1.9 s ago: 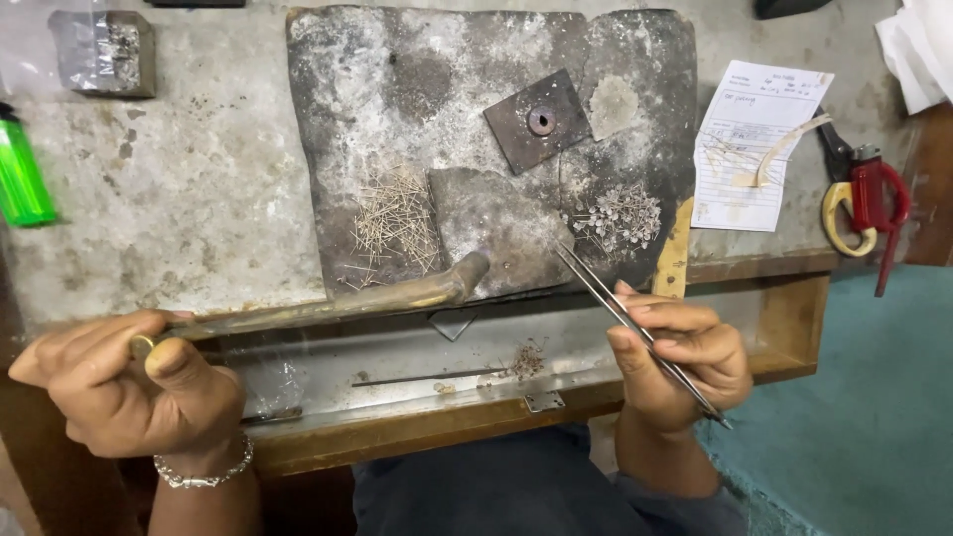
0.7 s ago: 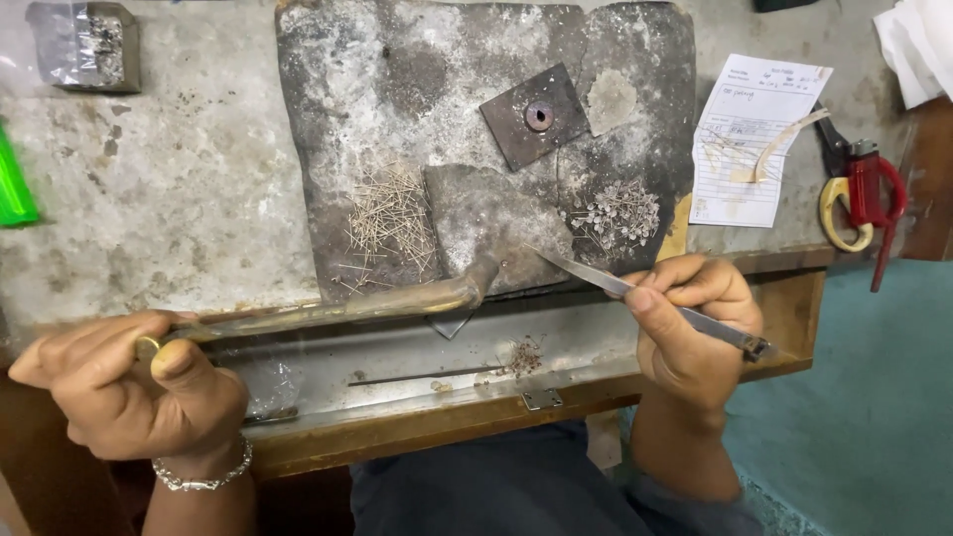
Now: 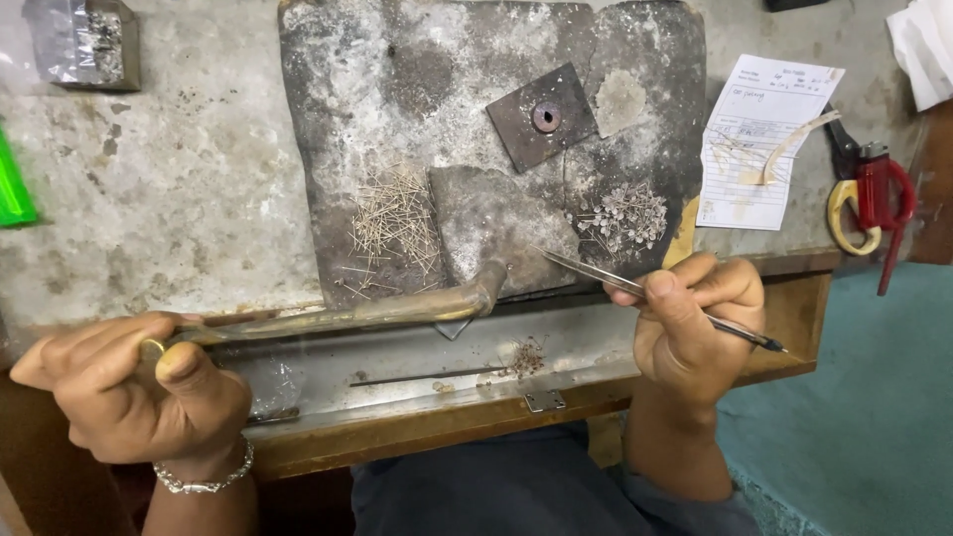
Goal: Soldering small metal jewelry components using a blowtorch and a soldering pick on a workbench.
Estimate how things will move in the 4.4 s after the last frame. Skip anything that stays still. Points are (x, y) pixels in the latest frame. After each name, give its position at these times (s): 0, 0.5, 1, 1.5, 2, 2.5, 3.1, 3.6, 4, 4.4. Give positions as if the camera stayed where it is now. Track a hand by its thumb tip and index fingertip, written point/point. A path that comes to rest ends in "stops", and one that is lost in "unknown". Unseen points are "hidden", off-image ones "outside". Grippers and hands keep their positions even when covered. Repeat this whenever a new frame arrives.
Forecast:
brass blowtorch: (331, 319) (327, 321) (328, 321) (336, 326) (333, 328) (336, 329) (336, 328) (335, 329) (331, 330) (303, 331)
metal tweezers: (664, 302) (647, 294) (641, 299) (628, 301) stops
left hand: (174, 359)/(153, 345) (171, 359)/(149, 349) (173, 359)/(152, 346) (191, 354)/(176, 339) (176, 359)/(156, 342) (187, 357)/(161, 341) (187, 357)/(161, 339) (189, 359)/(163, 340) (178, 357)/(157, 341) (145, 364)/(145, 344)
right hand: (659, 279)/(688, 300) (641, 293)/(669, 293) (640, 305)/(666, 303) (633, 311)/(657, 305) (625, 315)/(648, 308) stops

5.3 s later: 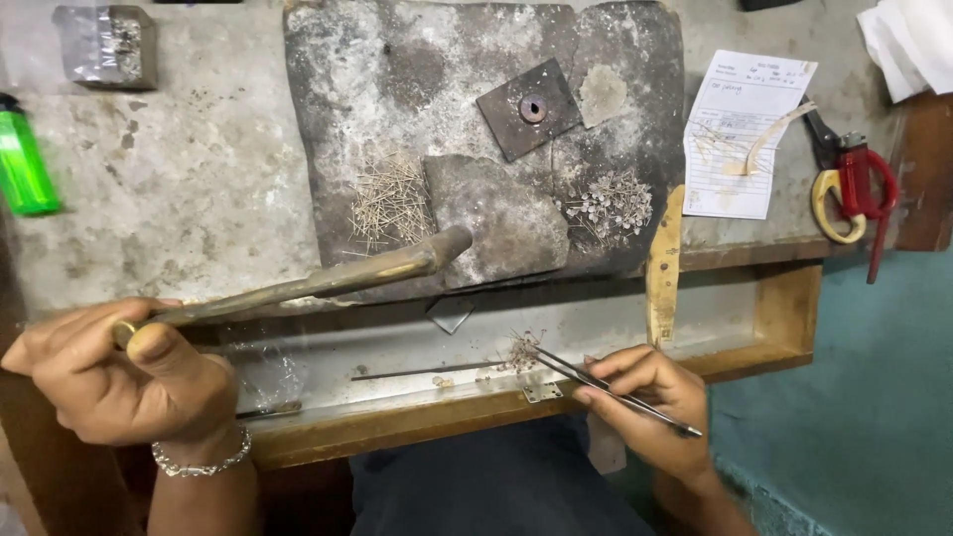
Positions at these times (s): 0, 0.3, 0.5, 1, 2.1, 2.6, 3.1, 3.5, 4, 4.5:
metal tweezers: (616, 392) (643, 364) (607, 322) (645, 325) (699, 267) (709, 237) (652, 266) (648, 282) (643, 279) (644, 266)
right hand: (581, 395)/(616, 396) (615, 375)/(661, 371) (580, 329)/(627, 331) (612, 325)/(658, 330) (655, 274)/(709, 271) (671, 247)/(726, 244) (616, 270)/(672, 275) (610, 286)/(663, 291) (607, 278)/(659, 287) (619, 263)/(670, 268)

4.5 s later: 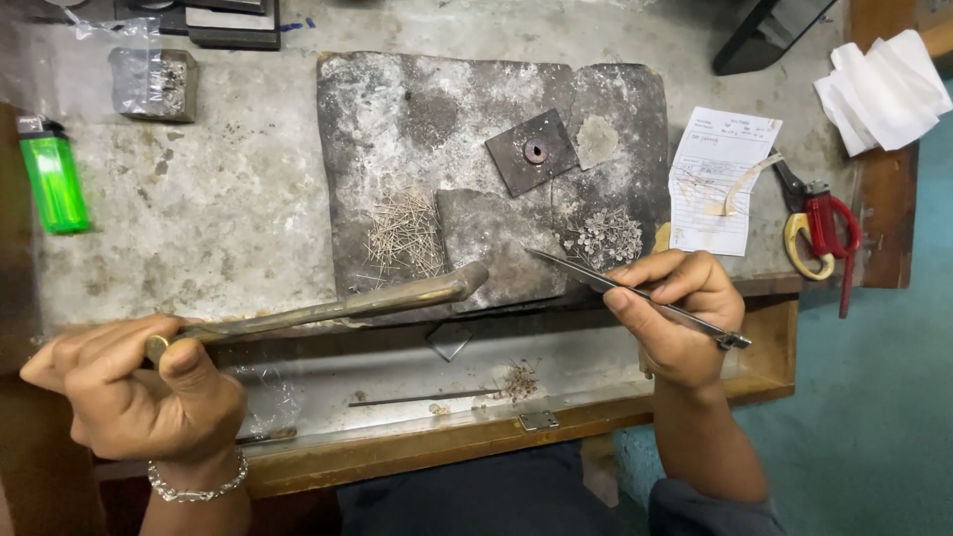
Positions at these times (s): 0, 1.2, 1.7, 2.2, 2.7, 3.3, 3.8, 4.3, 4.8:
brass blowtorch: (320, 313) (319, 316) (319, 319) (319, 316) (318, 314) (319, 317) (319, 316) (320, 306) (330, 288)
metal tweezers: (637, 298) (641, 309) (633, 307) (634, 307) (632, 308) (623, 312) (618, 322) (618, 324) (597, 318)
left hand: (172, 345)/(165, 340) (178, 346)/(162, 340) (175, 349)/(162, 343) (172, 349)/(160, 342) (171, 347)/(159, 341) (170, 349)/(156, 342) (173, 350)/(162, 341) (179, 342)/(173, 339) (208, 330)/(203, 330)
right hand: (614, 295)/(661, 300) (616, 309)/(665, 315) (607, 306)/(653, 314) (609, 305)/(656, 313) (605, 307)/(654, 314) (601, 311)/(647, 319) (590, 320)/(638, 332) (584, 319)/(631, 333) (574, 317)/(624, 335)

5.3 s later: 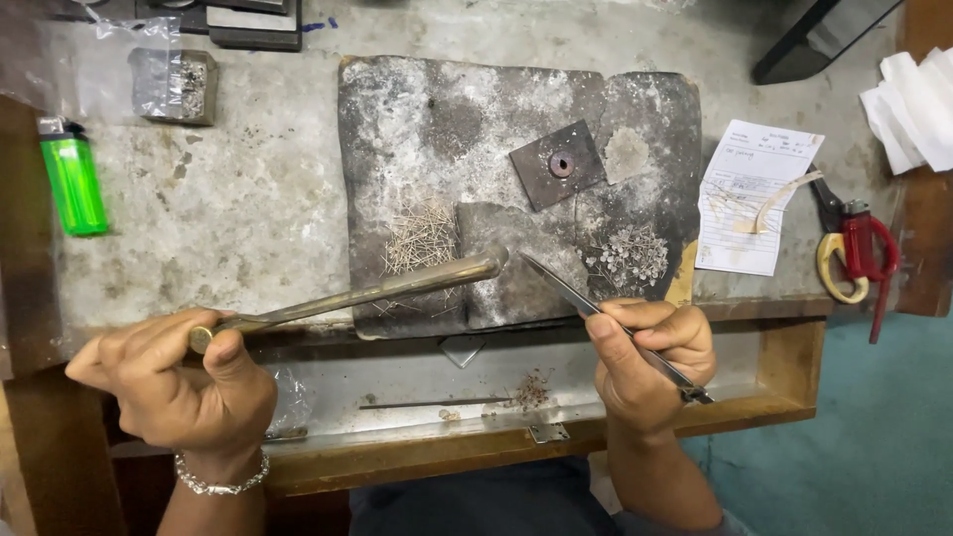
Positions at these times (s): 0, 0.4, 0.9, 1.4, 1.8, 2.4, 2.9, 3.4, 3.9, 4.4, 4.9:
metal tweezers: (615, 328) (615, 324) (616, 323) (614, 323) (614, 324) (616, 324) (644, 320) (649, 345) (644, 351) (630, 349) (620, 329)
left hand: (225, 337)/(219, 332) (230, 330)/(227, 327) (233, 332)/(221, 327) (224, 338)/(209, 328) (227, 340)/(213, 331) (224, 339)/(204, 326) (200, 346)/(181, 337) (199, 343)/(183, 335) (198, 342)/(183, 337) (223, 332)/(222, 334) (223, 336)/(223, 336)
right hand: (599, 321)/(642, 339) (594, 314)/(637, 330) (594, 314)/(635, 329) (592, 315)/(634, 328) (591, 314)/(633, 331) (591, 314)/(635, 330) (629, 313)/(669, 325) (620, 344)/(670, 347) (613, 348)/(663, 360) (603, 345)/(654, 359) (601, 326)/(645, 336)

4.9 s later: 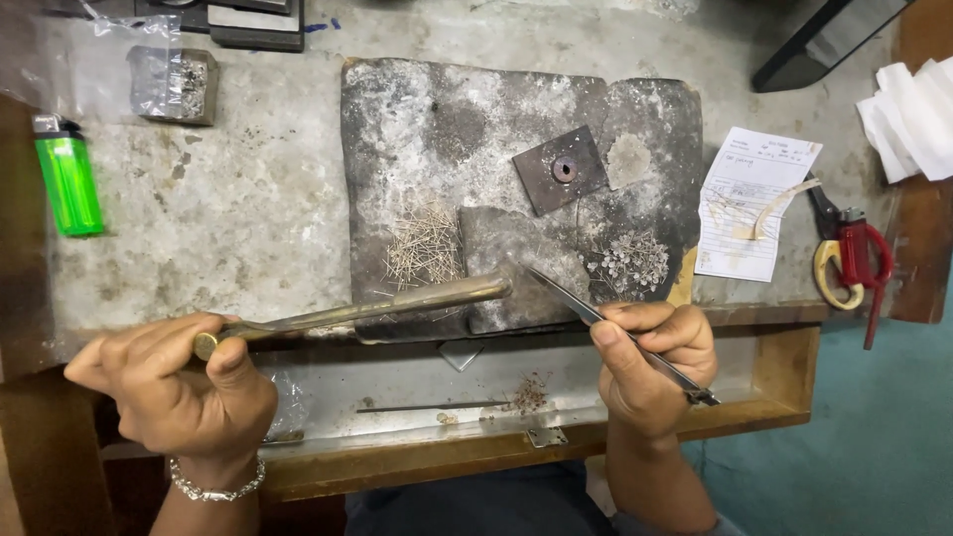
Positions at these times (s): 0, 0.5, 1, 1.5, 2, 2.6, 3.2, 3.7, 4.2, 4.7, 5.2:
brass blowtorch: (353, 311) (352, 315) (353, 314) (352, 313) (354, 315) (332, 310) (327, 310) (330, 310) (338, 311) (341, 310) (350, 310)
metal tweezers: (621, 335) (622, 338) (619, 338) (619, 337) (619, 338) (650, 328) (644, 326) (647, 357) (645, 368) (648, 367) (630, 357)
left hand: (224, 340)/(223, 339) (224, 344)/(223, 339) (227, 344)/(224, 337) (225, 343)/(224, 337) (225, 343)/(224, 336) (190, 351)/(174, 341) (184, 354)/(168, 342) (188, 353)/(175, 344) (204, 354)/(185, 344) (217, 354)/(197, 341) (223, 344)/(208, 337)
right hand: (602, 331)/(646, 342) (603, 332)/(643, 347) (598, 334)/(639, 347) (596, 332)/(637, 346) (597, 332)/(638, 345) (638, 320)/(673, 338) (622, 317)/(668, 333) (624, 355)/(667, 367) (615, 355)/(661, 375) (617, 355)/(666, 376) (607, 354)/(654, 371)

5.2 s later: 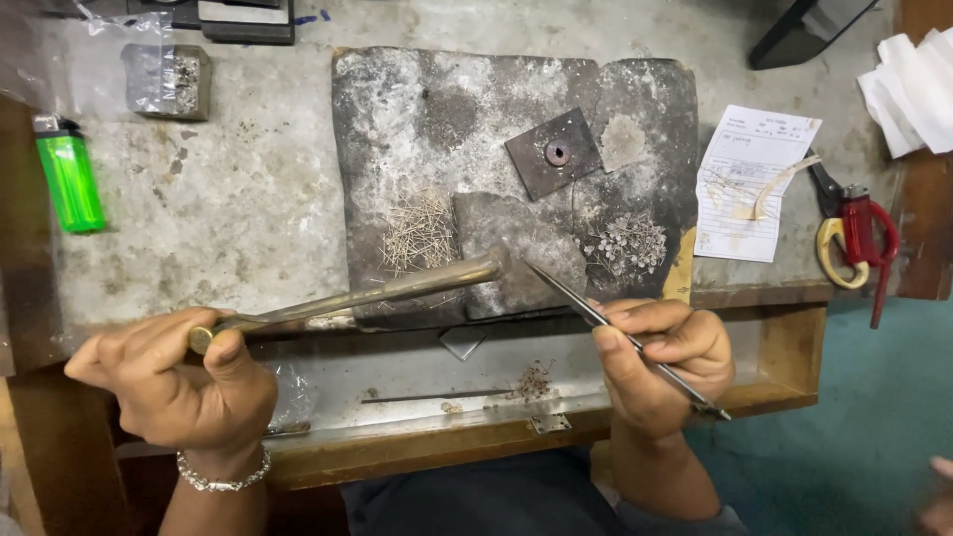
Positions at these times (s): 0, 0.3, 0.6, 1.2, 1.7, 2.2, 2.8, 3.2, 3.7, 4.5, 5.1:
brass blowtorch: (347, 299) (343, 302) (337, 303) (349, 304) (350, 305) (351, 305) (352, 306) (352, 306) (325, 302) stops
metal tweezers: (627, 339) (622, 324) (619, 325) (613, 325) (614, 326) (614, 327) (615, 326) (614, 326) (657, 428) (657, 309) (666, 315)
left hand: (222, 334)/(209, 329) (218, 336)/(208, 329) (213, 340)/(191, 328) (228, 335)/(224, 329) (227, 337)/(224, 330) (227, 335)/(219, 328) (230, 334)/(219, 329) (225, 335)/(207, 324) (195, 349)/(176, 330) (190, 351)/(176, 338) (197, 347)/(180, 330)
right hand: (603, 336)/(650, 352) (602, 319)/(647, 333) (600, 321)/(645, 335) (589, 323)/(632, 335) (588, 323)/(630, 334) (588, 322)/(629, 334) (590, 323)/(632, 335) (591, 324)/(631, 331) (622, 426)/(672, 435) (627, 284)/(668, 301) (640, 295)/(684, 313)

